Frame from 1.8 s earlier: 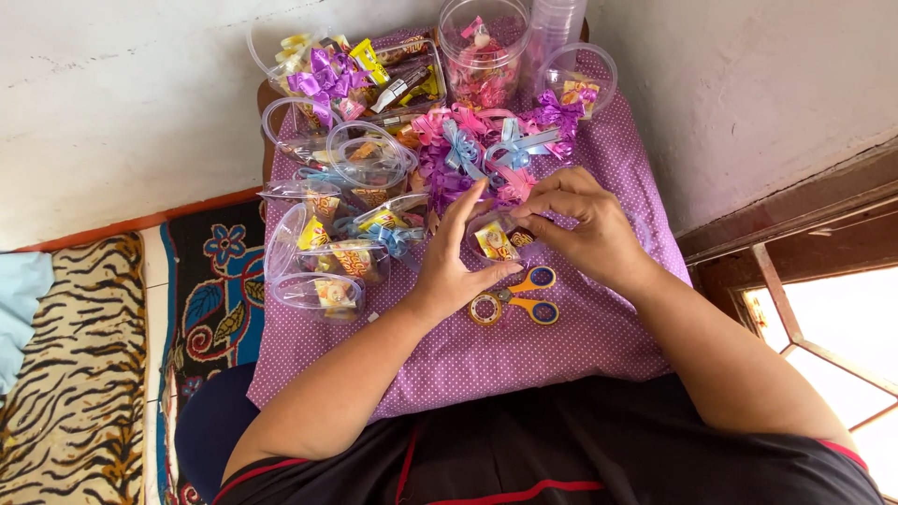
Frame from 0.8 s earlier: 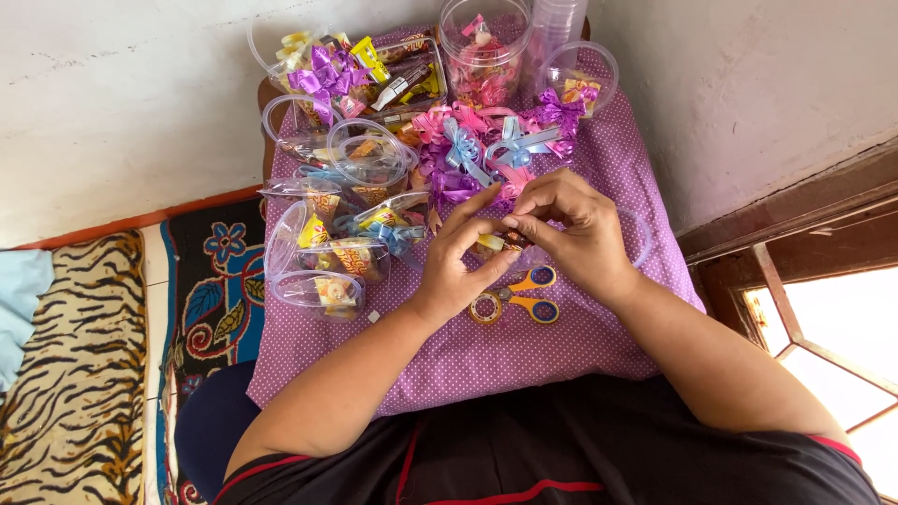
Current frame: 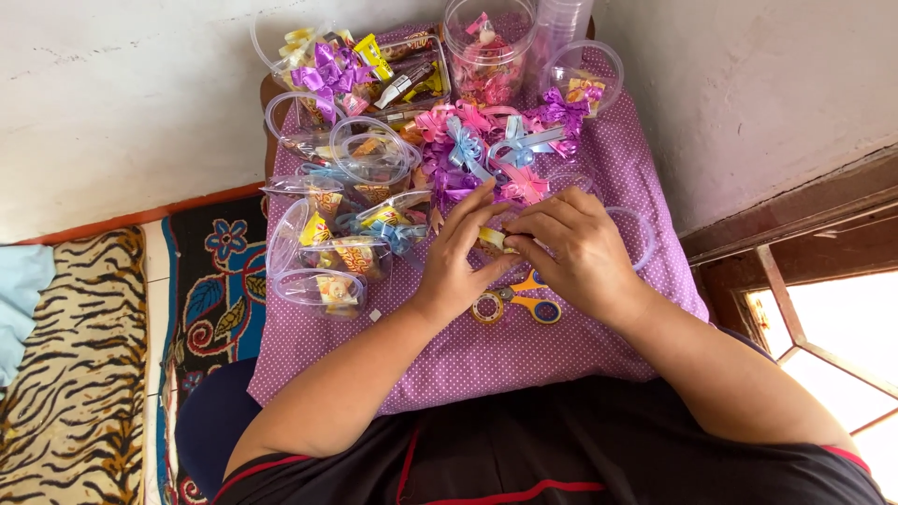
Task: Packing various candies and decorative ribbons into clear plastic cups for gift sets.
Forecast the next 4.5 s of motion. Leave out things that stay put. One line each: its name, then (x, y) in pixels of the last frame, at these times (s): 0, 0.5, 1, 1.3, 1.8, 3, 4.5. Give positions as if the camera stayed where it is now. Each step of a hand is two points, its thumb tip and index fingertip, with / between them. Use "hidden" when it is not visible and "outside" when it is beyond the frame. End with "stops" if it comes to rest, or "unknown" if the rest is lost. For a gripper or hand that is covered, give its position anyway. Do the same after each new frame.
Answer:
left hand: (522, 253)/(507, 205) (522, 256)/(504, 201) (489, 238)/(498, 216) (485, 238)/(488, 234) (484, 238)/(481, 249) (507, 263)/(479, 251) (508, 247)/(505, 234)
right hand: (507, 236)/(509, 226) (503, 254)/(518, 239) (507, 263)/(521, 243) (511, 256)/(521, 243) (511, 261)/(516, 248) (514, 257)/(515, 245) (517, 245)/(516, 235)

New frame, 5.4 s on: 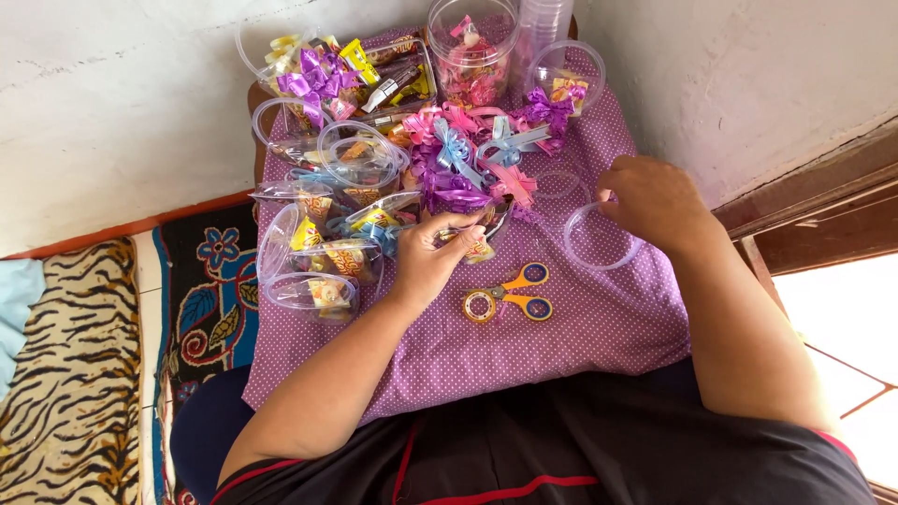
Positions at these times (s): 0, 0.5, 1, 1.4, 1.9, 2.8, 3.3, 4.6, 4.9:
clear plastic cup rim ring: (600, 236) (590, 225) (571, 214) (561, 224) hidden hidden hidden (561, 214) (547, 179)
clear plastic cup rim ring: (600, 238) (587, 229) (571, 217) (560, 226) hidden hidden hidden (556, 218) (554, 208)
left hand: (484, 233)/(479, 223) (481, 235)/(481, 219) (484, 239)/(482, 223) (489, 238)/(484, 224) (489, 240)/(486, 224) (498, 250)/(484, 193) (494, 243)/(485, 232) stops
right hand: (605, 210)/(602, 195) (600, 202)/(597, 203) (597, 188)/(590, 181) (547, 212)/(544, 187) (523, 225)/(521, 208) (515, 241)/(519, 234) (508, 239)/(501, 219) (577, 187)/(572, 172) (576, 161)/(587, 145)

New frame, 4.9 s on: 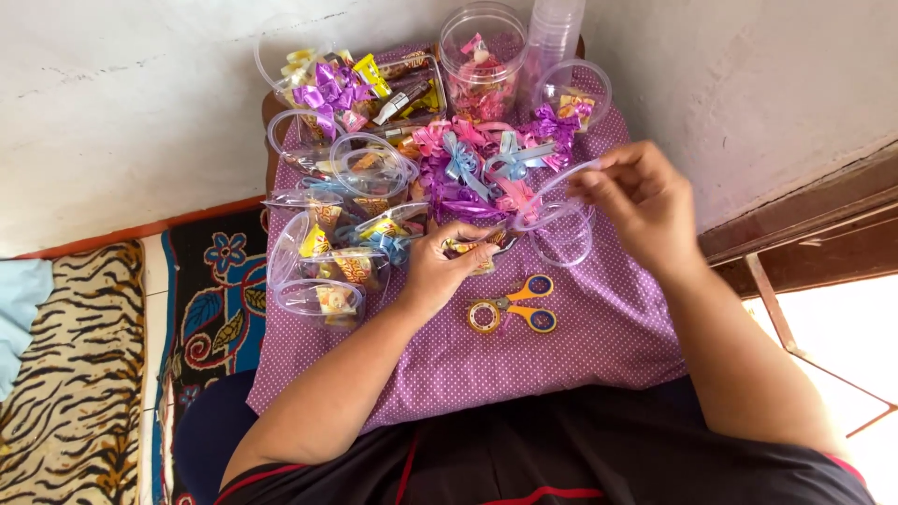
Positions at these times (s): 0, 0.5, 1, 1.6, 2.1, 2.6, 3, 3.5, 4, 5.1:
clear plastic cup rim ring: (556, 194) (511, 223) (492, 231) (492, 233) (493, 238) (493, 223) (493, 222) (490, 235) (489, 245) (488, 243)
left hand: (507, 254)/(495, 238) (500, 256)/(490, 232) (504, 259)/(494, 230) (505, 257)/(500, 238) (477, 249)/(490, 235) (472, 242)/(489, 229) (473, 241)/(475, 222) (483, 245)/(483, 229) stops
right hand: (585, 176)/(595, 161) (543, 206)/(545, 196) (522, 218)/(516, 213) (506, 235)/(502, 221) (502, 244)/(499, 230) (499, 235)/(496, 225) (500, 231)/(500, 218) (503, 240)/(504, 236) (499, 251)/(503, 249) (493, 250)/(493, 218)

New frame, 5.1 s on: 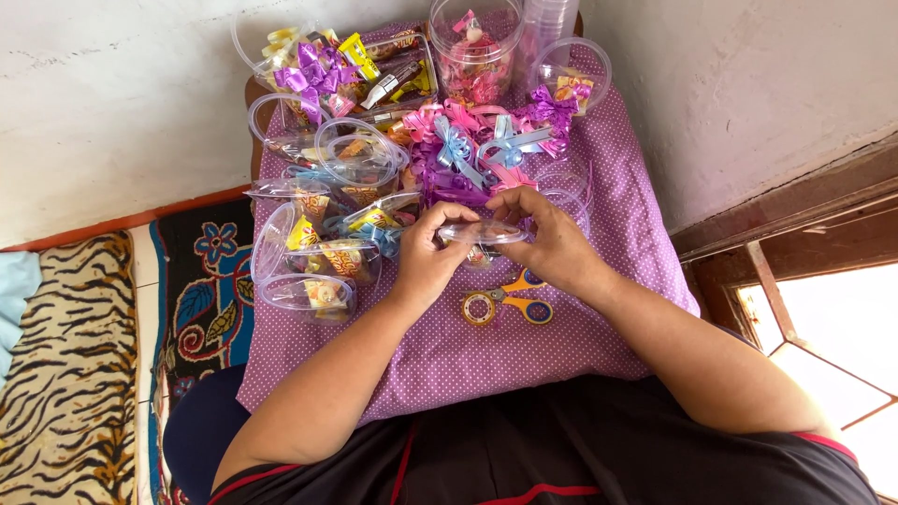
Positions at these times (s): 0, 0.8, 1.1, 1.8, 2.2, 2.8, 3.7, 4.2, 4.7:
clear plastic cup pouch with candies: (480, 247) (478, 250) (478, 251) (501, 269) stops
clear plastic cup rim ring: (481, 233) (486, 219) (482, 224) (506, 254) (507, 260) (506, 268) (508, 258) (514, 274) (510, 277)
left hand: (477, 230)/(475, 220) (479, 226)/(480, 218) (477, 228)/(478, 221) (490, 248)/(493, 240) (494, 245)/(492, 246) (490, 245)/(491, 252) (493, 245)/(491, 247) (492, 248)/(490, 260) (490, 249)/(492, 255)
right hand: (487, 240)/(486, 206) (495, 221)/(482, 211) (504, 228)/(485, 221) (501, 240)/(498, 236) (503, 244)/(501, 242) (505, 240)/(505, 243) (504, 242)/(498, 237) (509, 255)/(509, 249) (509, 238)/(506, 234)

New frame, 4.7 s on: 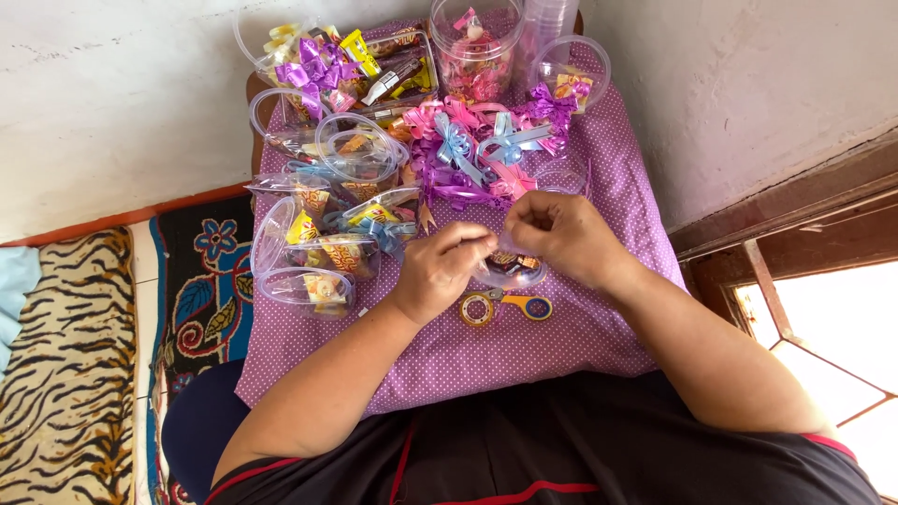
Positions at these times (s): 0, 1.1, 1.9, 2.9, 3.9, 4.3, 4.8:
clear plastic cup pouch with candies: (505, 261) (474, 242) (481, 244) stops
clear plastic cup rim ring: (509, 272) (477, 219) (488, 215) (487, 214) (487, 225) stops
left hand: (490, 244)/(491, 251) (461, 214)/(463, 221) (472, 231)/(465, 207) (467, 226)/(472, 230) stops
right hand: (508, 234)/(505, 230) (499, 238)/(492, 190) (489, 229)/(489, 188) (483, 228)/(488, 185) (483, 225)/(489, 195) (481, 224)/(483, 213) (478, 228)/(482, 218)

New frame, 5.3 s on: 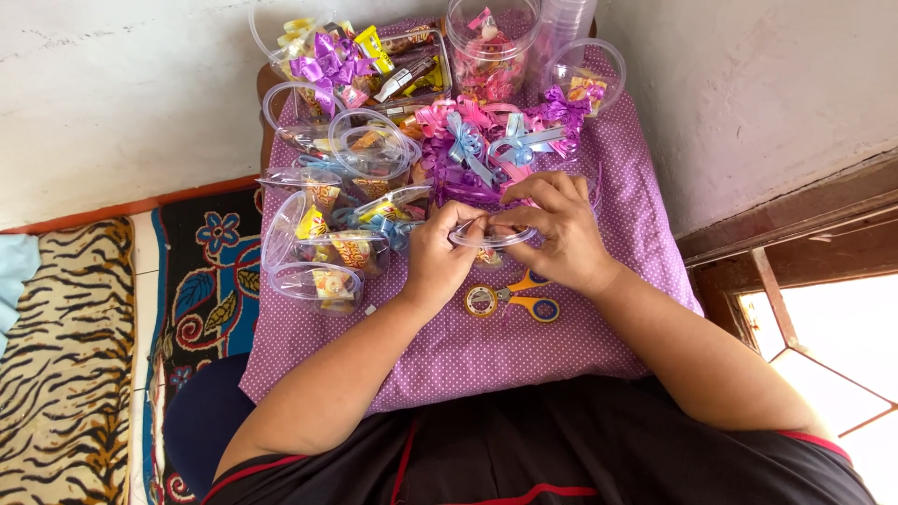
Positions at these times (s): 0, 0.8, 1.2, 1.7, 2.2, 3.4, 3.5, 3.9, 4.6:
clear plastic cup pouch with candies: (490, 247) (492, 240) (495, 237) (491, 238) (487, 230) (486, 225) (489, 224) (495, 225) (478, 235)
clear plastic cup rim ring: (492, 233) (493, 230) (498, 230) (494, 229) (489, 221) (511, 291) (513, 290) (516, 291) (478, 225)
small roll of clear tape: (480, 300) (480, 300) (480, 300) (480, 300) (480, 300) hidden hidden hidden (506, 239)
left hand: (481, 223)/(483, 220) (483, 223)/(485, 220) (485, 221)/(487, 217) (485, 219)/(485, 215) (482, 215)/(481, 213) (506, 259)/(510, 266) (510, 262)/(512, 267) (496, 247)/(497, 249) (471, 221)/(467, 221)
right hand: (494, 228)/(496, 222) (494, 244)/(500, 205) (497, 227)/(501, 218) (493, 228)/(496, 218) (499, 230)/(500, 207) (554, 258)/(530, 246) (551, 258)/(529, 247) (543, 247)/(530, 237) (508, 241)/(504, 223)

